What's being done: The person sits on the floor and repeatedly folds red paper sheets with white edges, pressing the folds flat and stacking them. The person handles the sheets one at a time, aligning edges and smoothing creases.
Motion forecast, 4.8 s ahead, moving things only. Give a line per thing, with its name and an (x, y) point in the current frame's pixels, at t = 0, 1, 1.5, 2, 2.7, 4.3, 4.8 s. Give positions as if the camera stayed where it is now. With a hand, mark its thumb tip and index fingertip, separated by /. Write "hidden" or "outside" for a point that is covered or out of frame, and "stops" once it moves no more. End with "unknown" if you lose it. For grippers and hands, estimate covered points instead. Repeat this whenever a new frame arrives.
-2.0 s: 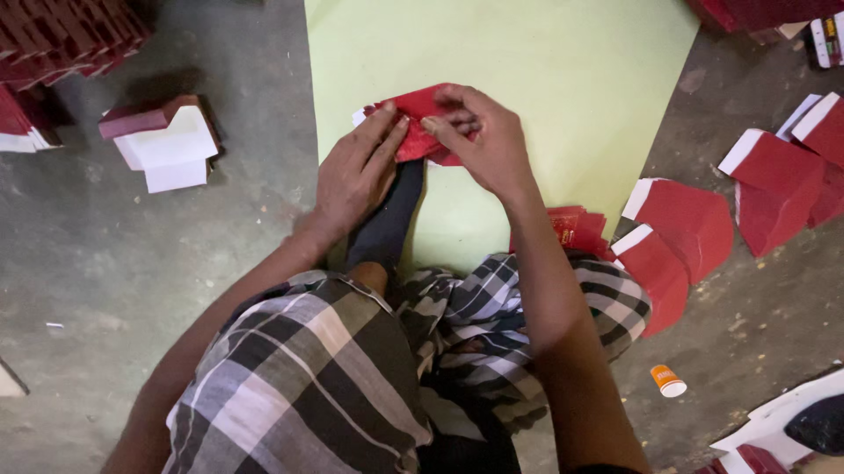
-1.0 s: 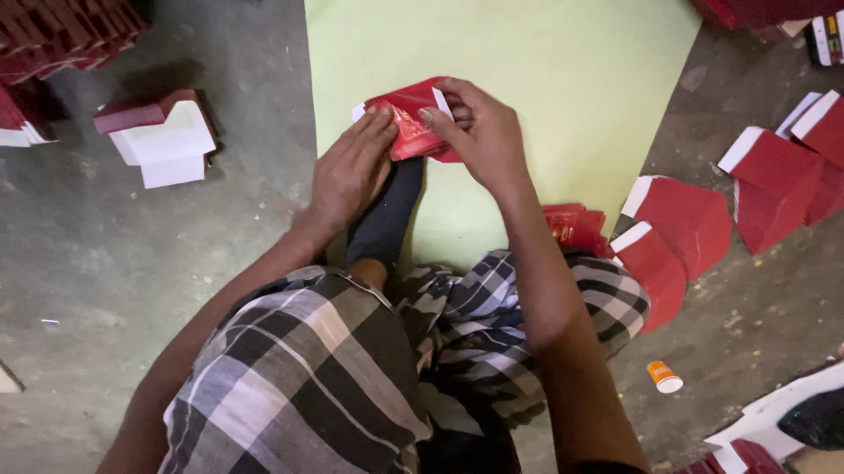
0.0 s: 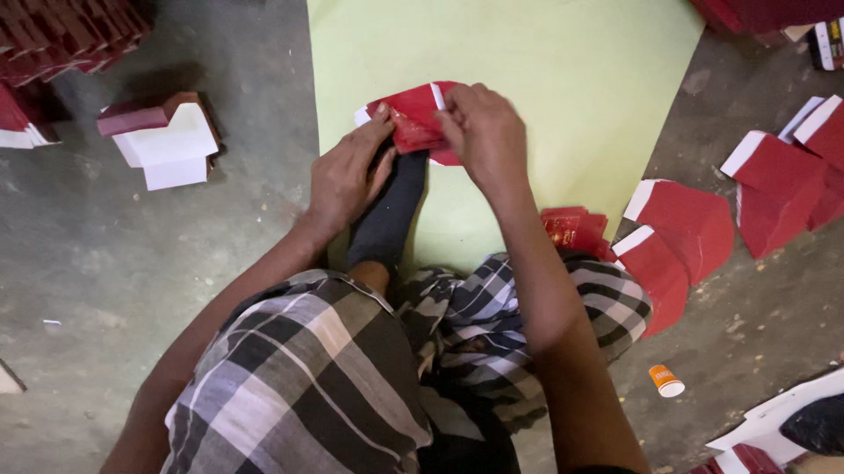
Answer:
stack of red paper sheets with white edges: (419, 118) (446, 116) (447, 115) (465, 121) (463, 131) stops
left hand: (393, 152)/(389, 122) (425, 130)/(425, 83) (423, 130)/(427, 86) (421, 108)/(403, 79) (447, 132)/(440, 83) unknown
right hand: (439, 117)/(449, 107) (453, 145)/(441, 110) (447, 152)/(441, 118) (387, 117)/(435, 73) (469, 140)/(489, 163) (495, 144)/(502, 156) (495, 138)/(503, 150)

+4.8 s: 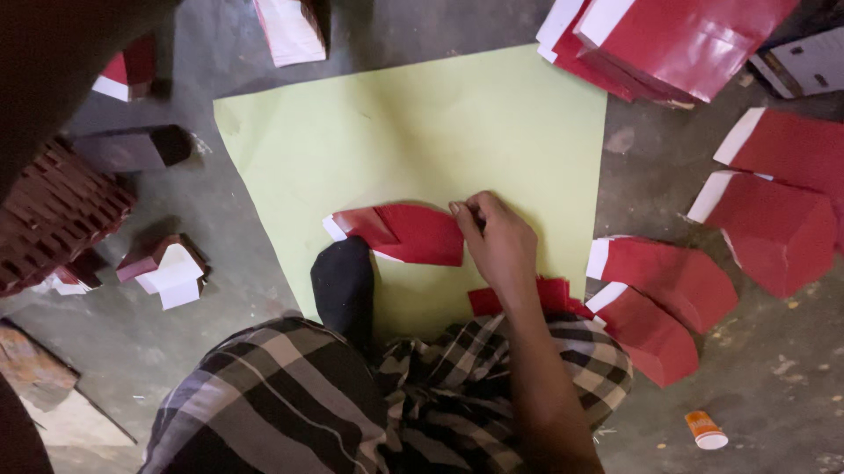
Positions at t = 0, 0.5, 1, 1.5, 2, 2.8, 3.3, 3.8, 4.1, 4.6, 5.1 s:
stack of red paper sheets with white flaps: hidden hidden (418, 226) (408, 225) (405, 224) (364, 195) (359, 175) (410, 245) (422, 241) (414, 232) (414, 246)
right hand: (454, 204)/(469, 210) (447, 189)/(450, 167) (442, 235)/(451, 209) (420, 233)/(431, 204) (416, 231)/(423, 212) (375, 200)/(370, 157) (380, 211)/(405, 187) (425, 235)/(412, 238) (430, 245)/(421, 243) (424, 243)/(427, 238) (413, 256)/(415, 251)

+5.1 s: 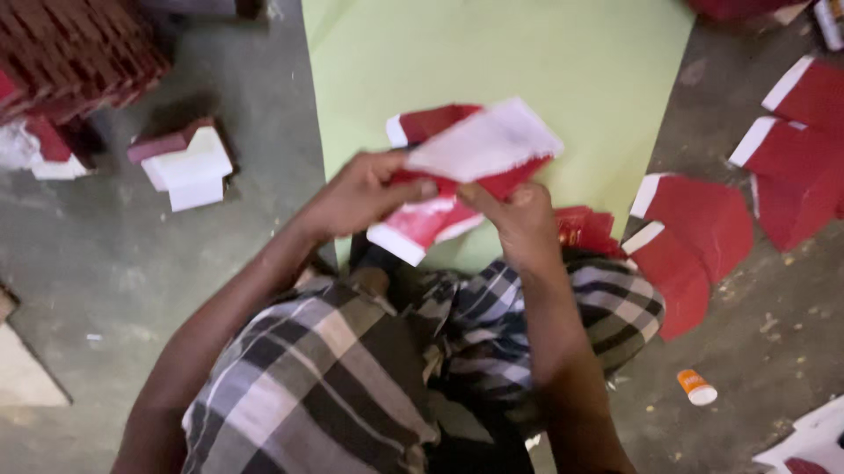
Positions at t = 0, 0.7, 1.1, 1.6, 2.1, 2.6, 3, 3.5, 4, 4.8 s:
stack of red paper sheets with white flaps: (464, 174) (463, 161) (443, 160) (458, 155) (456, 154) (444, 151) (446, 144) (396, 94) (422, 121) (435, 120)
left hand: (439, 184)/(451, 171) (437, 174)/(447, 159) (430, 169)/(436, 149) (430, 169)/(435, 146) (424, 166)/(428, 145) (412, 169)/(422, 132) (418, 171)/(424, 128) (374, 127)/(382, 90) (399, 120)/(405, 101) (407, 132)/(421, 88)
right hand: (464, 182)/(463, 180) (470, 171)/(472, 178) (465, 173)/(476, 178) (467, 173)/(471, 181) (467, 169)/(475, 190) (459, 170)/(469, 184) (458, 168)/(470, 192) (472, 150)/(471, 140) (490, 148)/(484, 131) (500, 136)/(492, 121)

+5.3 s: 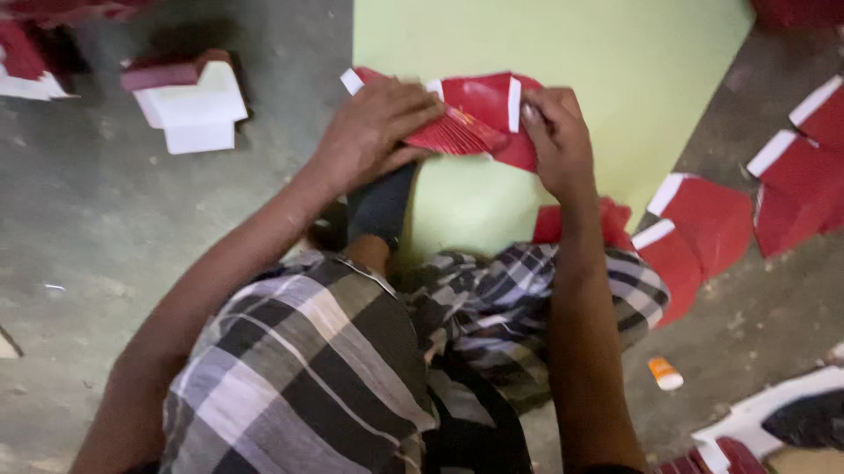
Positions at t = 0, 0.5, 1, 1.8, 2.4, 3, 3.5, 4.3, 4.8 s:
stack of red paper sheets with white flaps: (459, 113) (460, 112) (457, 111) (457, 105) (454, 108) (457, 112) (453, 110) (450, 100) (447, 100)
right hand: (524, 113)/(520, 97) (508, 104)/(518, 95) (504, 102)/(514, 89) (486, 105)/(493, 85) (499, 94)/(501, 82) (492, 99)/(503, 75) (498, 97)/(501, 83) (489, 98)/(499, 86) (476, 94)/(488, 71)

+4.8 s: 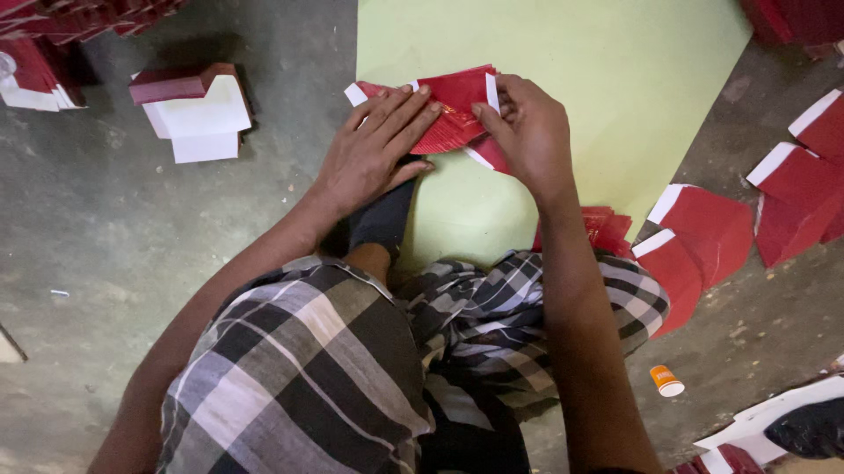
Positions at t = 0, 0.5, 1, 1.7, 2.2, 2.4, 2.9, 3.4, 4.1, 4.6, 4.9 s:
stack of red paper sheets with white flaps: (448, 109) (446, 108) (441, 107) (441, 106) (438, 105) (438, 105) (434, 103) stops
left hand: (429, 170)/(435, 105) (430, 167)/(431, 102) (429, 170)/(427, 104) (421, 159)/(421, 102) (421, 164)/(420, 104) (423, 166)/(420, 106) (419, 164)/(415, 104) (394, 138)/(419, 101) (397, 133)/(411, 105) (392, 138)/(415, 100) (392, 139)/(413, 101)
right hand: (477, 103)/(489, 80) (473, 101)/(483, 84) (469, 98)/(480, 84) (474, 102)/(486, 84) (475, 101)/(484, 87) (464, 102)/(483, 82) (476, 95)/(485, 79) (455, 103)/(466, 81) (465, 97)/(475, 79) (455, 94)/(473, 75) (463, 93)/(475, 77)

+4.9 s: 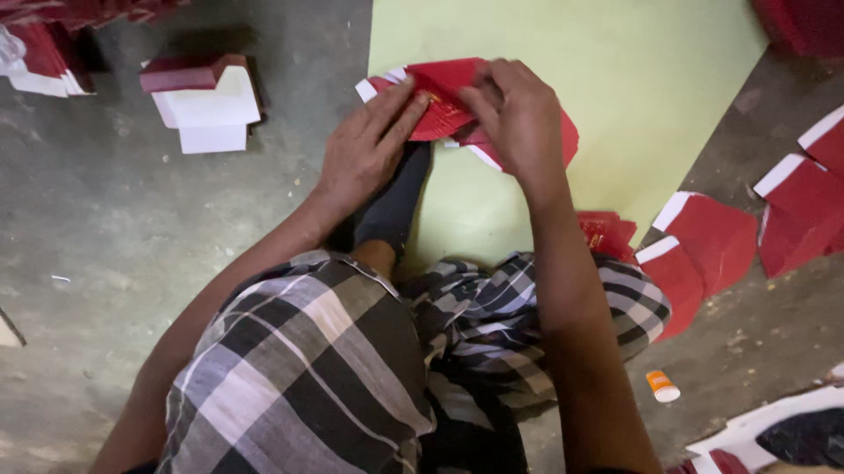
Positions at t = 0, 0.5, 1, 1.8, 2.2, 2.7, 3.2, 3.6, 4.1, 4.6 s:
stack of red paper sheets with white flaps: (438, 97) (435, 96) (428, 96) (427, 94) (421, 92) (419, 91) (418, 91) (413, 88) (411, 84) (420, 87)
left hand: (399, 137)/(422, 99) (400, 134)/(419, 99) (393, 134)/(413, 97) (394, 136)/(410, 94) (395, 132)/(406, 94) (393, 131)/(402, 90) (393, 132)/(400, 94) (392, 128)/(396, 88) (390, 123)/(393, 87) (396, 113)/(406, 67)
right hand: (472, 93)/(485, 77) (465, 89)/(477, 77) (454, 90)/(466, 69) (453, 86)/(465, 66) (438, 87)/(453, 64) (444, 84)/(458, 62) (440, 79)/(453, 59) (428, 84)/(443, 62) (423, 84)/(438, 60) (452, 79)/(439, 42)

